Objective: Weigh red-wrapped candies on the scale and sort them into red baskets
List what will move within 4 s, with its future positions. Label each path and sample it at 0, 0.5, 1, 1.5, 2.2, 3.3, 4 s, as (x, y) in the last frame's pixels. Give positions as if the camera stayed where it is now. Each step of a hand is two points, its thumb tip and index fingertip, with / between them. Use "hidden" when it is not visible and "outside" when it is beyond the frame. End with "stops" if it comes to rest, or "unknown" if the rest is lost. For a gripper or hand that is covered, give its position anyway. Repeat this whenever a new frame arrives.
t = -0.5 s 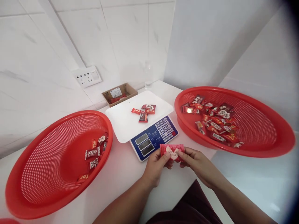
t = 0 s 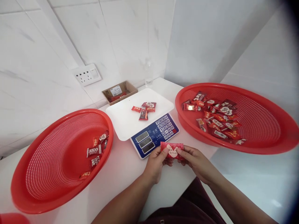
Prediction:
left hand: (168, 147)/(171, 151) (164, 145)/(168, 150) (170, 149)/(173, 156) (162, 145)/(172, 151) (171, 149)/(170, 150) (167, 146)/(168, 153) (166, 146)/(169, 153)
right hand: (175, 148)/(173, 152) (177, 147)/(174, 150) (176, 153)/(168, 147) (177, 151)/(180, 155) (177, 150)/(176, 153) (176, 154)/(174, 163) (175, 155)/(176, 164)

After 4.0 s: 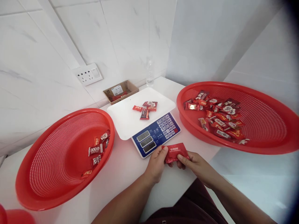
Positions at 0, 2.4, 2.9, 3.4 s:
small red candy with gold label: (192, 106) hidden (191, 112) (192, 86)

